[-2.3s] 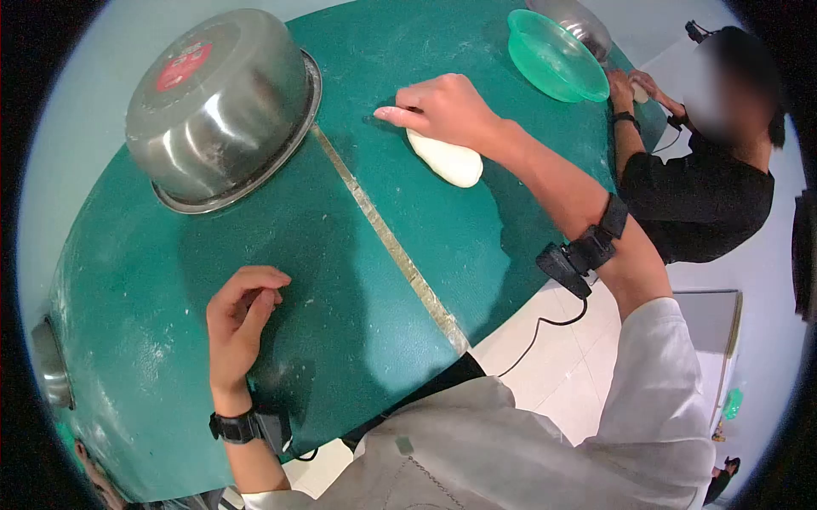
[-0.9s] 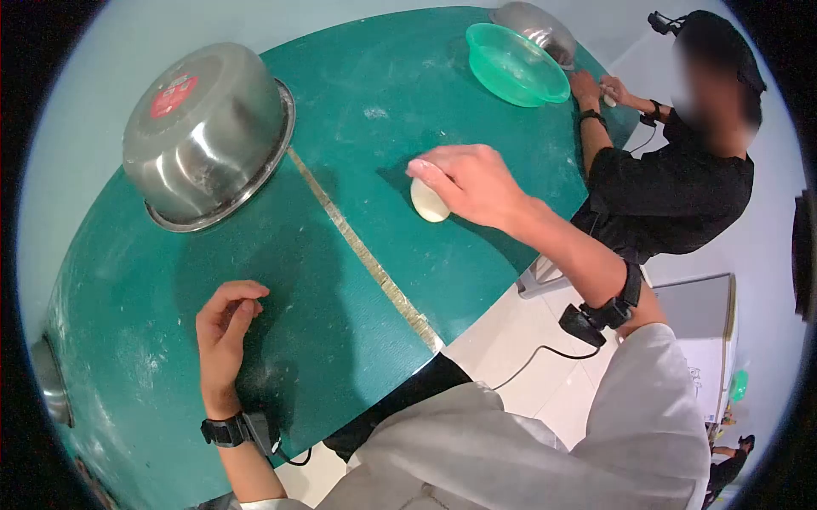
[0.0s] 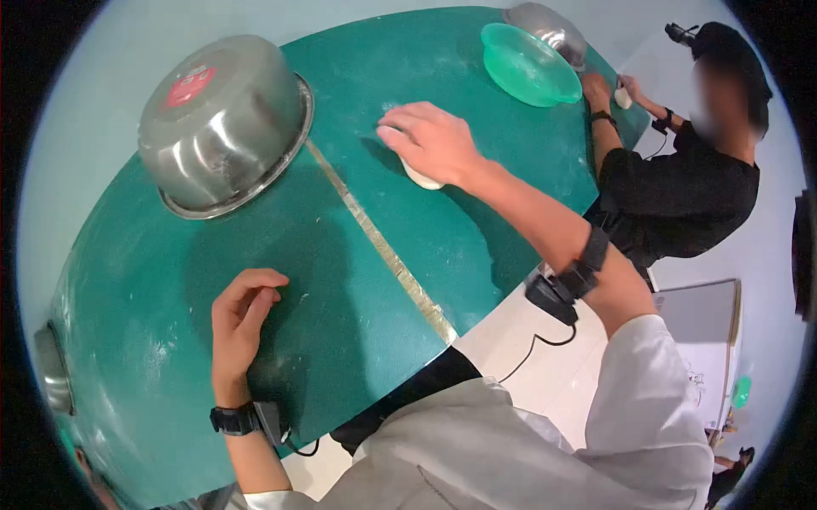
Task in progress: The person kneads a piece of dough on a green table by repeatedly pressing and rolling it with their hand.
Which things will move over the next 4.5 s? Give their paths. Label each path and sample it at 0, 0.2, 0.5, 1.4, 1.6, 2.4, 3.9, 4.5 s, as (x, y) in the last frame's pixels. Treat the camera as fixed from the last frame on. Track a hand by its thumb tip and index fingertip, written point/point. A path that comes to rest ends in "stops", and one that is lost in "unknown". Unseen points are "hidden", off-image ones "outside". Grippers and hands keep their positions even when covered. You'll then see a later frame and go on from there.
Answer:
piece of white dough: (424, 164) (439, 181) (428, 171) (426, 165) (422, 180) (417, 157) (434, 197) (434, 197)
right hand: (381, 132)/(394, 135) (414, 161)/(420, 165) (402, 165)/(413, 163) (405, 138)/(405, 132) (404, 175)/(403, 165) (410, 141)/(404, 122) (389, 155)/(418, 168) (361, 143)/(377, 150)

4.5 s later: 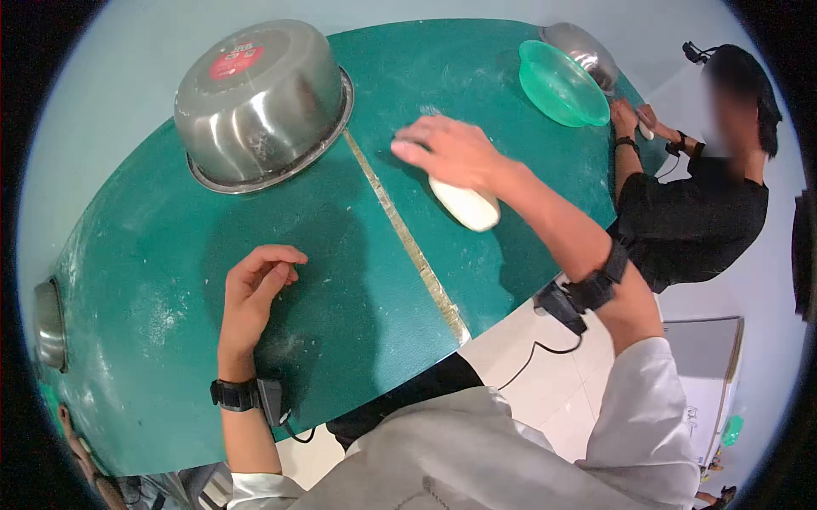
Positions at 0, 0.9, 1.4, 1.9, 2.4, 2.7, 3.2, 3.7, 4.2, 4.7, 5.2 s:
piece of white dough: (463, 200) (470, 221) (485, 243) (494, 254) (473, 221) (491, 250) (467, 229) (459, 210) (453, 213) (461, 197) (485, 191)
right hand: (400, 139)/(412, 149) (411, 167)/(439, 182) (454, 211)/(454, 205) (472, 258)/(484, 242) (443, 195)/(460, 198) (491, 238)/(482, 228) (453, 212)/(459, 210) (452, 196)/(440, 184) (433, 213)/(436, 190) (446, 212)/(444, 173) (435, 146)/(458, 163)

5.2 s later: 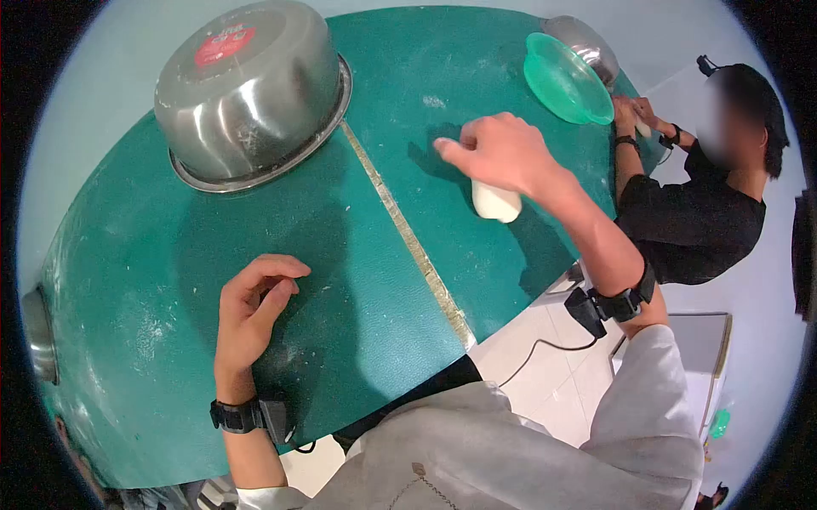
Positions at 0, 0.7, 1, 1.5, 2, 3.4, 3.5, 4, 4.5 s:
piece of white dough: (495, 191) (481, 176) (499, 191) (462, 169) (499, 210) (479, 186) (480, 184) (453, 163) (473, 181)
left hand: (287, 288)/(298, 273) (289, 286)/(300, 273) (286, 285)/(298, 273) (294, 283)/(306, 270) (292, 287)/(302, 271) (292, 285)/(305, 274) (294, 287)/(307, 276) (305, 297)/(313, 277) (291, 295)/(301, 281)
right hand: (444, 142)/(466, 160) (436, 113)/(445, 132) (468, 145)/(477, 175) (407, 121)/(433, 136) (516, 170)/(491, 178) (475, 161)/(464, 161) (467, 162)/(455, 150) (415, 130)/(438, 139) (454, 144)/(441, 154)

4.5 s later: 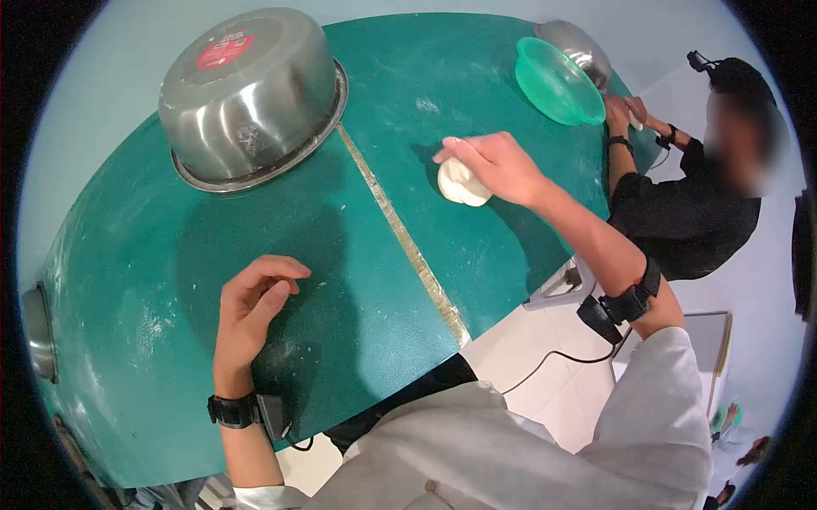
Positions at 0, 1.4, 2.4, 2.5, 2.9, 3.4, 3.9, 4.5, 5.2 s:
piece of white dough: (465, 180) (448, 181) (491, 192) (492, 199) (465, 184) (484, 197) (464, 193) (480, 193) (438, 176)
left hand: (287, 289)/(298, 275) (300, 301)/(308, 278) (300, 292)/(308, 274) (299, 294)/(308, 275) (299, 294)/(304, 273) (295, 285)/(303, 275) (293, 277)/(304, 267) (286, 270)/(295, 258) (301, 279)/(312, 267)
right hand: (445, 144)/(434, 154) (432, 173)/(430, 162) (486, 184)/(460, 159) (484, 182)/(461, 174) (414, 143)/(440, 155) (449, 157)/(444, 171) (422, 147)/(442, 156) (466, 131)/(450, 151) (403, 149)/(424, 158)

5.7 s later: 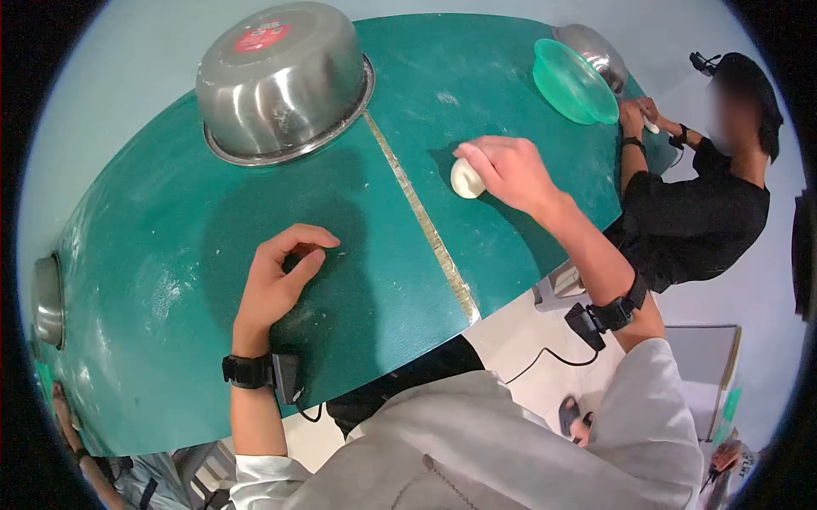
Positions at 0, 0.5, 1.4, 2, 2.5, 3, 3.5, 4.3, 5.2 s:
piece of white dough: (470, 177) (449, 164) (452, 178) (465, 152) (479, 199) (471, 171) (496, 203) (498, 207) (472, 185)
right hand: (466, 150)/(462, 151) (429, 138)/(446, 148) (425, 177)/(438, 159) (441, 167)/(436, 127) (436, 160)/(454, 167) (439, 109)/(456, 137) (451, 155)/(468, 181) (505, 167)/(495, 183) (443, 146)/(446, 147)

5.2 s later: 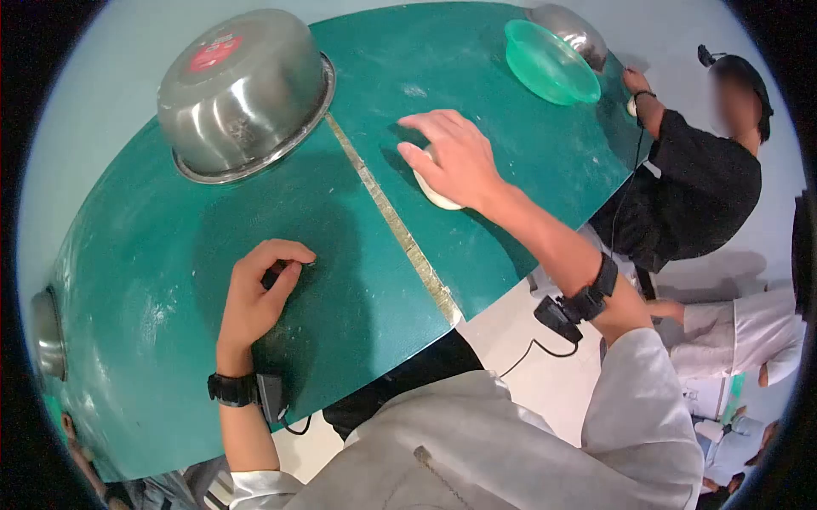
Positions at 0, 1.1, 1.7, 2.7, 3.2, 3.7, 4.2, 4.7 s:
piece of white dough: (442, 181) (429, 187) (424, 196) (419, 193) (420, 179) (490, 139) (460, 205) (441, 210)
left hand: (295, 268)/(305, 259) (257, 276)/(307, 263) (256, 273)/(305, 255) (259, 265)/(301, 253) (266, 260)/(298, 255) (289, 260)/(302, 255) stops
right hand: (406, 143)/(412, 142) (405, 160)/(407, 152) (404, 194)/(407, 176) (397, 198)/(399, 175) (393, 199)/(406, 162) (498, 82)/(458, 88) (426, 163)/(438, 178) (414, 200)/(432, 206)

